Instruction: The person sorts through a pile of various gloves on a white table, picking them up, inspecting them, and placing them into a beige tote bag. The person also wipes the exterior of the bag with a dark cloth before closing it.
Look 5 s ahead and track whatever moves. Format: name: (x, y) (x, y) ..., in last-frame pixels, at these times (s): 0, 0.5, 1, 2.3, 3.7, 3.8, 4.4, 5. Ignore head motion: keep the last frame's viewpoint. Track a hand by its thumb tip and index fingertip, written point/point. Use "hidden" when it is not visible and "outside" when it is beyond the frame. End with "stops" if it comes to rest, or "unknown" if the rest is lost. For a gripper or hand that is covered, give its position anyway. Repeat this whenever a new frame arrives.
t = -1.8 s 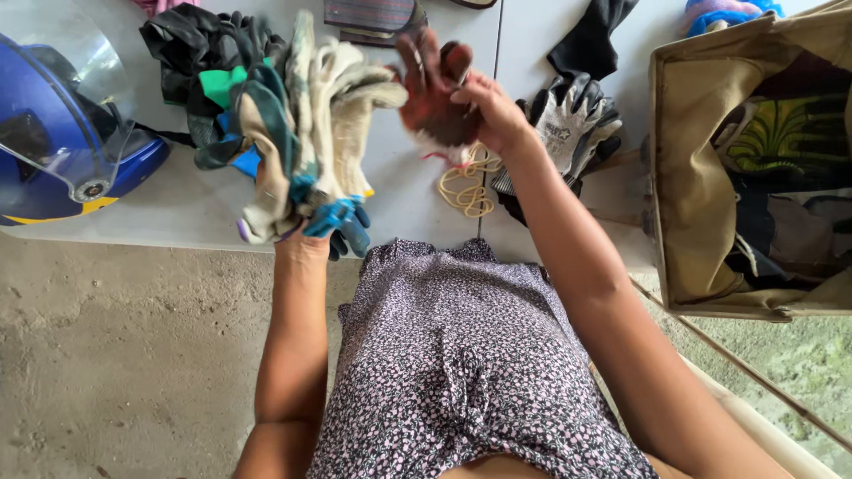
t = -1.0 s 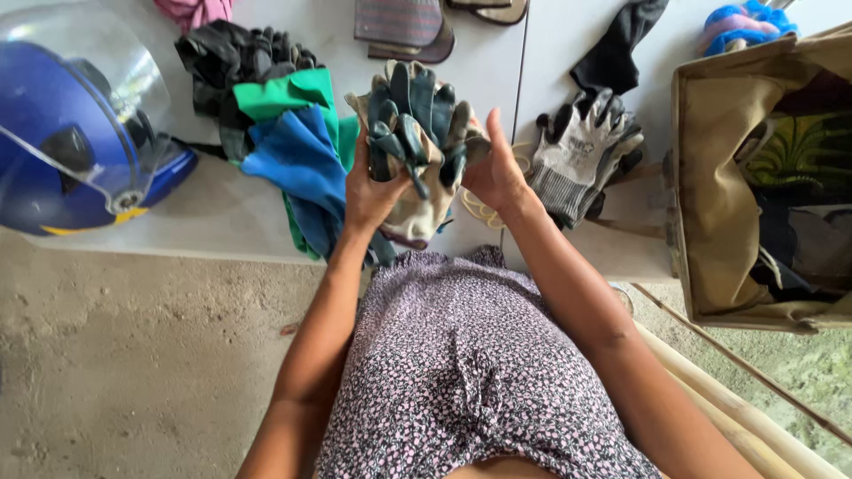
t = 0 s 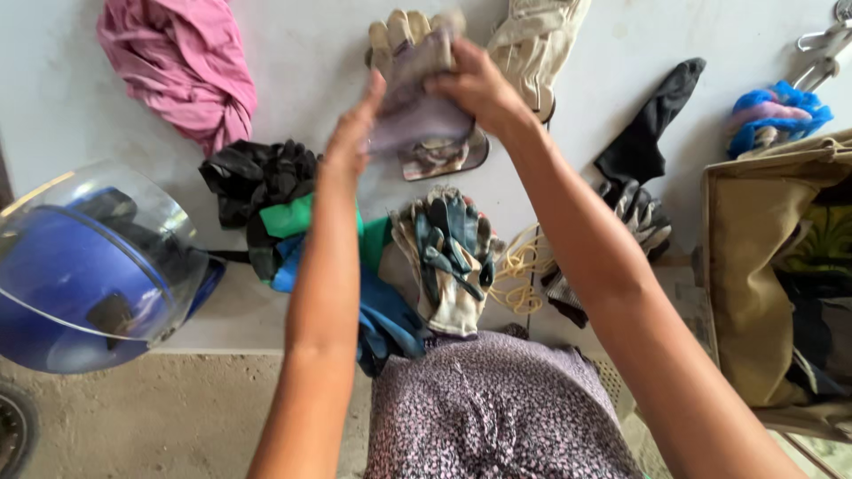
leather glove with purple striped cuff: (415, 93) (320, 65) (385, 82) hidden hidden hidden hidden hidden
tan leather glove with striped back: (406, 33) (415, 88) (588, 74) (419, 108) (452, 101) (452, 101) hidden hidden
cream leather glove: (535, 47) (535, 47) (535, 47) (535, 47) (412, 110) (409, 106) (405, 120) hidden
cream leather gloves with logo: hidden hidden hidden hidden (537, 61) (532, 60) (483, 69) (421, 119)
left hand: (388, 81)/(396, 92) (270, 48)/outside (368, 91)/(340, 58) (392, 109)/(381, 101) (392, 101)/(387, 84) (387, 102)/(382, 94) (388, 105)/(393, 107) (377, 122)/(370, 111)
right hand: (430, 85)/(426, 50) (439, 137)/(463, 109) (615, 90)/(615, 78) (462, 148)/(472, 131) (520, 90)/(570, 72) (523, 87)/(559, 76) (491, 89)/(484, 64) (435, 168)/(436, 138)

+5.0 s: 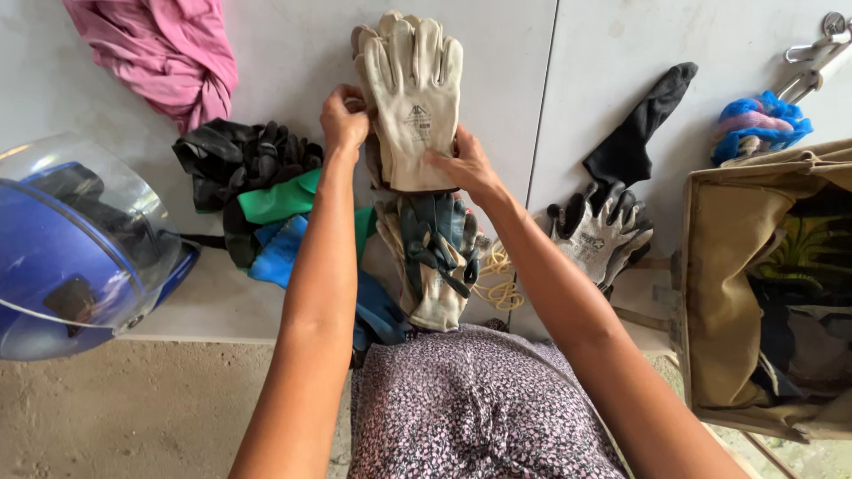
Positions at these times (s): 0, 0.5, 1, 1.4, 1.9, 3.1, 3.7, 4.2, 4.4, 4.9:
cream leather gloves with logo: (415, 106) (414, 100) (473, 132) (750, 279) outside outside (812, 262) outside (851, 265) outside
beige tote bag: (775, 290) (775, 290) (775, 290) (775, 290) (775, 290) (833, 340) outside (844, 311) (839, 309) (824, 308)
left hand: (369, 108)/(363, 96) (357, 86)/(365, 91) (428, 126)/(438, 73) (684, 231)/(684, 177) (698, 236)/(712, 198) (843, 250)/outside outside outside outside (849, 268)/outside
right hand: (427, 158)/(430, 127) (427, 122)/(459, 116) (499, 147)/(489, 99) (712, 253)/(735, 232) (839, 350)/(817, 325) (792, 226)/(813, 211) (733, 234)/(724, 207) (788, 237)/(773, 201) (773, 248)/(780, 207) (751, 250)/(755, 226)

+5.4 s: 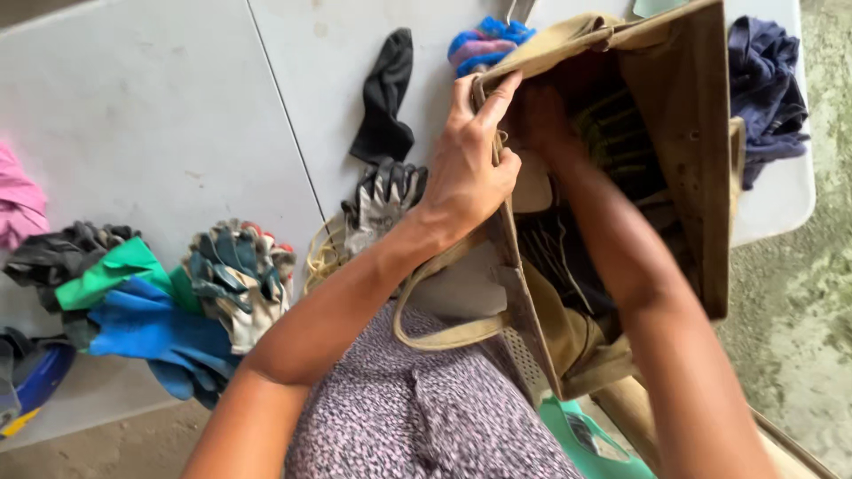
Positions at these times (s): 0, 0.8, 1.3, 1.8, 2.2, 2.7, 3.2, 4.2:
gray and black knit gloves: (383, 206) (383, 206) (395, 206) (350, 270) (352, 299) (421, 297) (355, 335) (404, 281)
black padded gloves: hidden hidden (413, 271) (334, 255) (328, 259) (297, 262) (290, 267) (358, 237)
left hand: (497, 151)/(514, 72) (458, 144)/(459, 82) (399, 236)/(380, 215) (328, 297)/(355, 252) (328, 316)/(336, 254) (305, 298)/(309, 269) (294, 299)/(301, 267) (349, 245)/(386, 225)
right hand: (500, 99)/(505, 82) (430, 264)/(429, 243) (416, 216)/(434, 211) (400, 248)/(385, 241) (380, 269)/(376, 238) (463, 273)/(477, 243) (390, 295)/(387, 269) (403, 288)/(416, 245)

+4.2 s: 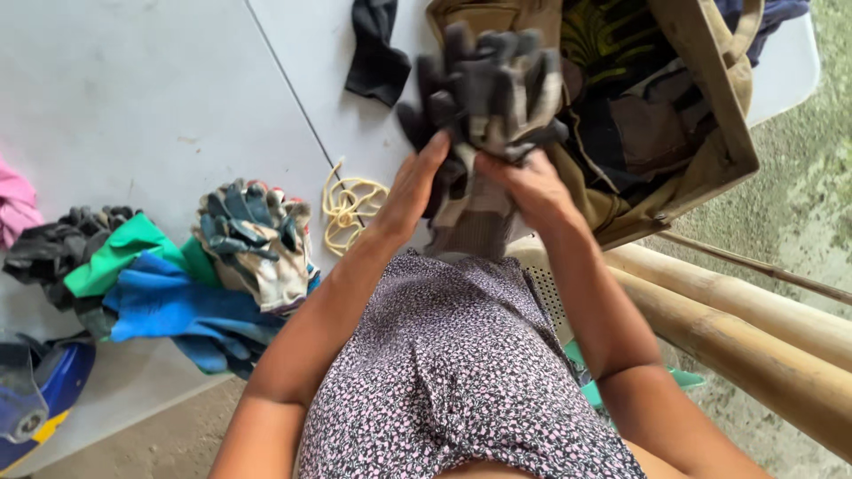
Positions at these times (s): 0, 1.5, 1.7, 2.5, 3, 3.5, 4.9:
bunch of teal and white work gloves: (256, 242) (256, 242) (256, 242) (256, 242) (279, 250) (155, 332) (155, 332)
beige tote bag: (619, 106) (641, 61) (630, 62) (629, 95) stops
black padded gloves: (429, 126) outside outside hidden hidden hidden hidden
blue and green rubber gloves: (173, 303) (173, 303) (173, 303) (173, 303) (173, 303) (173, 303) (238, 282)
left hand: (423, 130)/(447, 125) (554, 29)/outside (543, 28)/outside (421, 192)/(408, 167) (350, 246)/(316, 237) (245, 298)/(236, 301) (294, 244)/(272, 228)
right hand: (485, 159)/(486, 125) (569, 21)/outside (563, 23)/outside (472, 140)/(462, 137) (334, 208)/(342, 194) (309, 227)/(302, 213) (277, 253)/(261, 232)

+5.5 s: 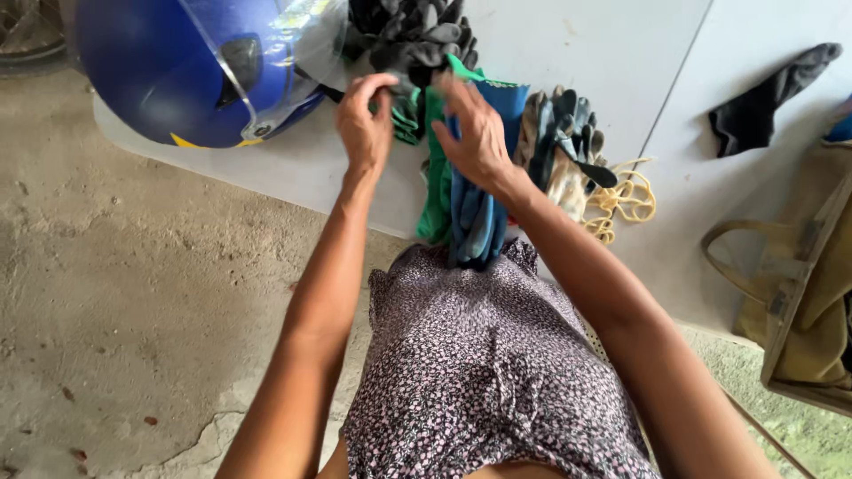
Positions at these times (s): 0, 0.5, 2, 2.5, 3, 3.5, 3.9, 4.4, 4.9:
bunch of black gloves with green cuffs: (415, 47) (406, 54) (411, 57) (411, 57) (411, 57) (400, 48) (393, 56) (386, 9) (386, 9)
left hand: (378, 91)/(386, 77) (397, 96)/(370, 88) (432, 128)/(379, 103) (434, 171)/(416, 190) (429, 163)/(417, 156) (397, 101)/(387, 100) (398, 110)/(391, 111) (417, 83)/(376, 57) (387, 55)/(393, 71)
right hand: (434, 128)/(437, 88) (434, 50)/(443, 18) (467, 39)/(460, 24) (463, 121)/(475, 105) (468, 152)/(472, 130) (397, 57)/(401, 50) (398, 23)/(400, 17) outside (456, 8)/(456, 17)

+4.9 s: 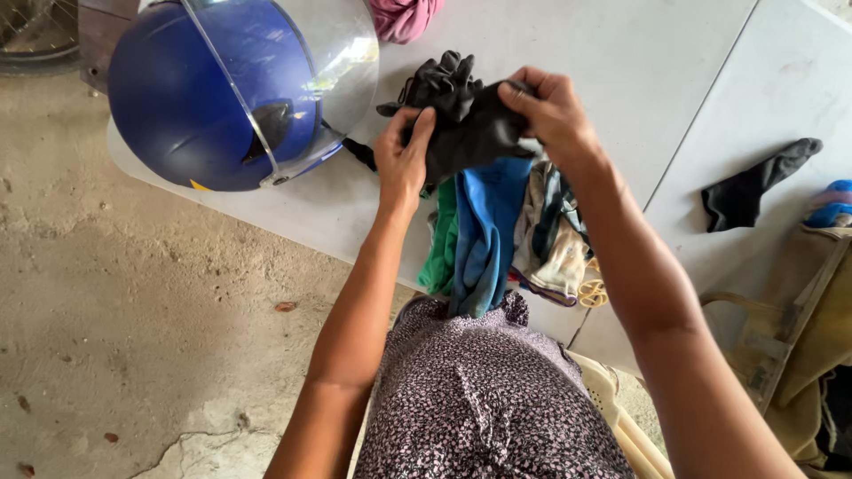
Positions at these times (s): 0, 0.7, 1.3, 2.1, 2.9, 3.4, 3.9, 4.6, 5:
beige tote bag: (809, 349) (809, 349) (809, 349) (809, 349) (809, 349) outside outside outside (800, 449)
bunch of black gloves with green cuffs: (439, 90) (434, 109) (450, 103) (645, 290) outside outside (802, 394) (823, 386) outside
left hand: (429, 115)/(431, 128) (419, 145)/(404, 145) (458, 130)/(419, 113) (604, 304)/(607, 245) (755, 396)/(757, 350) outside outside outside (782, 408)/(848, 365)
right hand: (506, 87)/(503, 93) (447, 95)/(458, 73) (503, 144)/(523, 121) (608, 264)/(614, 248) outside outside (827, 361)/outside (794, 367)/(833, 354) (840, 395)/outside

